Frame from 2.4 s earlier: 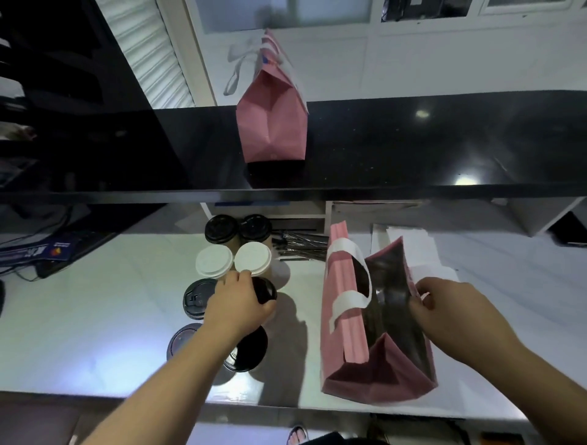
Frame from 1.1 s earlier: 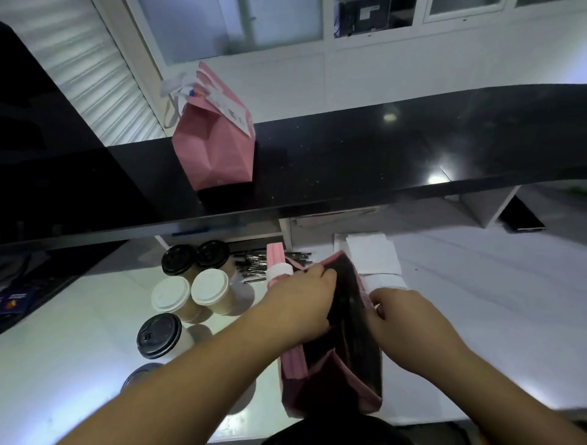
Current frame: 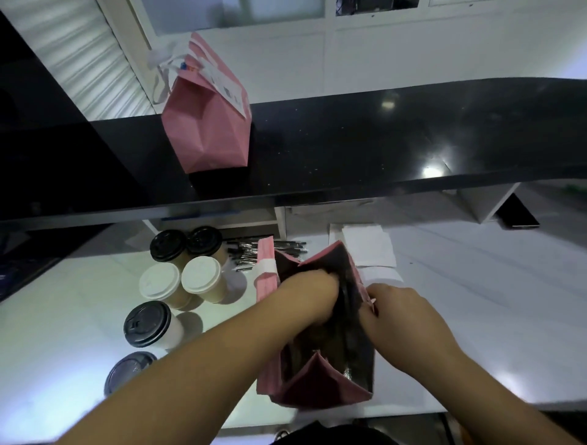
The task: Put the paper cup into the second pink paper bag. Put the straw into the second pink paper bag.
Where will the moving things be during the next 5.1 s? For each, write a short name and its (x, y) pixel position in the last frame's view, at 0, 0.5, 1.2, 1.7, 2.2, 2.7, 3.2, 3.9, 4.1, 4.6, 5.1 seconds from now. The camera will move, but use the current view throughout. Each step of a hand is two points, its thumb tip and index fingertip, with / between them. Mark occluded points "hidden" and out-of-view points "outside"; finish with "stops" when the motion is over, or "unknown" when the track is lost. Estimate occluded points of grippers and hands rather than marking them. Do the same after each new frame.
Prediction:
pink bag with white handles: (316, 330) (318, 328) (319, 329) (331, 341) (321, 336) (319, 335) (314, 330) (326, 316) (333, 307) (335, 298) (334, 291)
white paper cup with black lid: (189, 375) (189, 375) (203, 331) (330, 300) (328, 344) (328, 354) (327, 354) (343, 333) stops
left hand: (324, 310)/(330, 284) (213, 334)/(221, 308) (205, 362)/(213, 298) (332, 327)/(346, 252) (304, 332)/(332, 312) (301, 337)/(334, 317) (303, 337)/(330, 331) (266, 248)/(268, 255) (236, 259)/(244, 255) (256, 267)/(266, 263) (267, 270)/(268, 269)
right hand: (366, 301)/(371, 316) (352, 301)/(359, 313) (351, 303)/(358, 317) (367, 303)/(370, 320) (374, 305)/(377, 321) (375, 309)/(378, 321) (368, 308)/(373, 317) (372, 276)/(383, 304) (376, 272)/(386, 300) (367, 270)/(378, 293) (364, 268)/(369, 286)

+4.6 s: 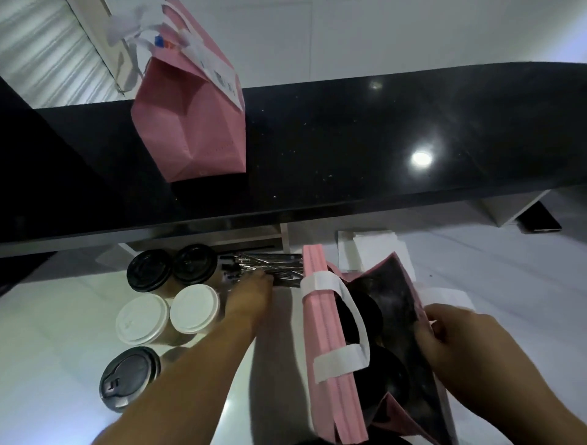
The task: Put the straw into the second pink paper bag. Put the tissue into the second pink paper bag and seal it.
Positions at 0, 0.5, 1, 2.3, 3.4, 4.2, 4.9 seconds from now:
pink bag with white handles: (374, 353) (373, 344) (375, 339) (388, 364) (387, 372) (372, 373) (359, 360)
wrapped black straws: hidden (288, 292) (288, 302) (380, 371) hidden hidden hidden
left hand: (259, 290)/(269, 282) (271, 292)/(272, 289) (263, 302)/(267, 301) (387, 349)/(396, 338) (370, 381)/(319, 370) (291, 335)/(290, 353) (304, 290)/(310, 292)
right hand: (414, 317)/(433, 349) (409, 314)/(419, 340) (407, 312)/(419, 339) (428, 321)/(441, 352) (405, 301)/(401, 265) (431, 296)/(422, 301) (445, 289)/(434, 304)

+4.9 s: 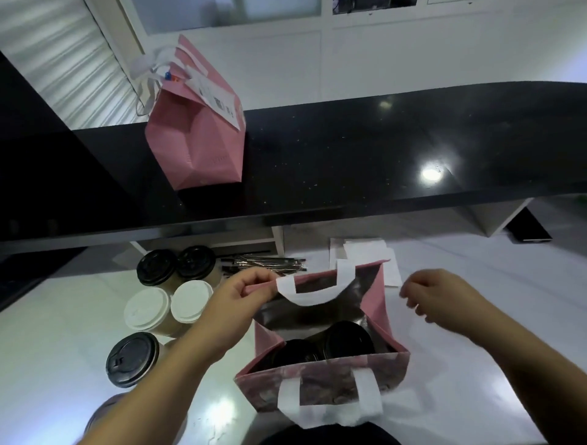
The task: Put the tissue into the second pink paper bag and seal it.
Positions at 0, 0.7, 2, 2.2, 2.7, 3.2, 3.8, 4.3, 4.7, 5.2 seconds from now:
pink bag with white handles: (323, 341) (318, 321) (324, 324) (325, 325) (321, 337) (321, 352) (318, 355) (323, 355) (326, 358) (327, 352)
white tissue: (372, 255) (365, 251) (367, 255) (381, 241) (362, 271) (296, 288) (306, 353) (321, 347) hidden hidden
left hand: (278, 279)/(284, 282) (277, 285)/(284, 287) (281, 284)/(288, 286) (279, 277)/(287, 276) (273, 267)/(282, 270) (275, 267)/(283, 273) (271, 273)/(281, 273) (250, 343)/(254, 326) (264, 355)/(285, 335) (266, 338)/(265, 308)
right hand: (412, 286)/(402, 299) (374, 275)/(367, 274) (372, 259)/(362, 258) (385, 233)/(383, 240) (378, 255)/(364, 248) (313, 308)/(298, 291) (312, 348)/(299, 344) (390, 378)/(378, 331) (377, 342)/(361, 330) (368, 324)/(374, 281)

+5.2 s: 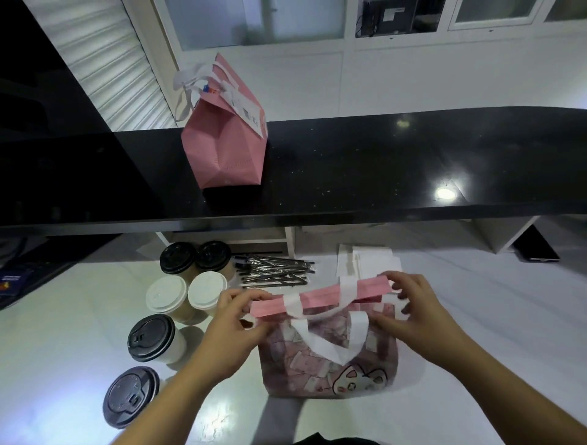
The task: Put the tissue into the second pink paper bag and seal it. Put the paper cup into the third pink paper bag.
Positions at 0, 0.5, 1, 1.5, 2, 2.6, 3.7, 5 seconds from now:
pink bag with white handles: (328, 339) (330, 346) (330, 345) (332, 349) (331, 349) (343, 336) (290, 123) (303, 132)
left hand: (274, 323)/(275, 295) (273, 330)/(283, 318) (299, 311)/(310, 298) (316, 304)/(313, 298) (269, 306)/(279, 301) (263, 264)/(269, 241) (277, 160)/(265, 127) (494, 381)/(492, 312)
right hand: (369, 317)/(377, 278) (378, 321)/(379, 309) (358, 320)/(355, 312) (373, 316)/(369, 316) (373, 318)/(368, 305) (377, 289)/(385, 300) (299, 68)/(304, 74) (522, 403)/outside

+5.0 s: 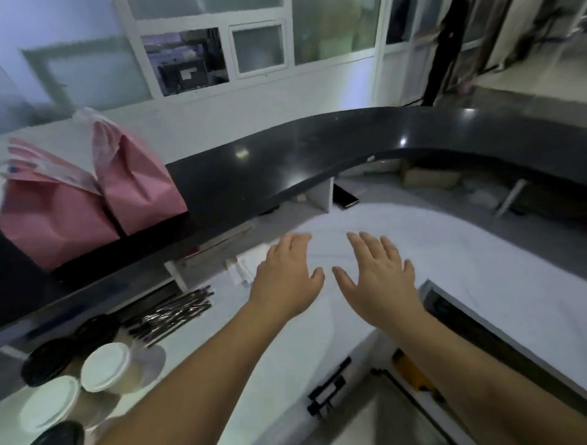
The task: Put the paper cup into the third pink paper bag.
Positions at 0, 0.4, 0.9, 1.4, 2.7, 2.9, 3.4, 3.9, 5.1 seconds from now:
pink bag with white handles: hidden hidden hidden hidden outside outside outside (415, 326) (191, 355)
left hand: (321, 263)/(307, 230) outside/(576, 285) outside outside outside outside (504, 320)/(530, 365) (329, 315)/(353, 350) (180, 343)/(164, 332)
right hand: (335, 264)/(351, 230) outside outside unknown

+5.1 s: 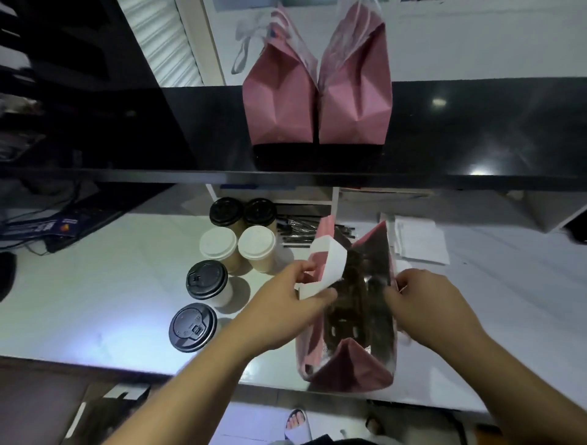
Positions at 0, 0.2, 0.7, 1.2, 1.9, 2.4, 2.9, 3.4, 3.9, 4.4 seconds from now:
pink bag with white handles: (349, 312) (348, 310) (348, 311) (346, 309) (367, 313) (365, 307) (359, 307) (352, 304) (350, 307) (353, 316)
white paper cup with black lid: (194, 328) (194, 328) (199, 322) (207, 282) (375, 268) (365, 261) (358, 269) (349, 274) (349, 274) hidden
white paper cup with black lid: (210, 283) (210, 283) (210, 283) (210, 283) (210, 283) (210, 283) (210, 283) (230, 294) (213, 280) (347, 219)
left hand: (336, 285)/(323, 260) (295, 318)/(297, 271) (215, 325)/(183, 306) (221, 305)/(192, 242) (377, 290)/(374, 242) (363, 285)/(364, 249) (350, 285)/(355, 257) (248, 252)/(225, 234) (227, 291)/(198, 281) (369, 252)/(341, 177)
right hand: (385, 282)/(395, 307) (384, 281)/(401, 306) (385, 284)/(403, 311) (383, 284)/(402, 314) (412, 287)/(419, 309) (411, 286)/(415, 304) (403, 278)/(412, 292) (395, 273)/(399, 301) (385, 275)/(396, 304) (393, 281)/(403, 306)

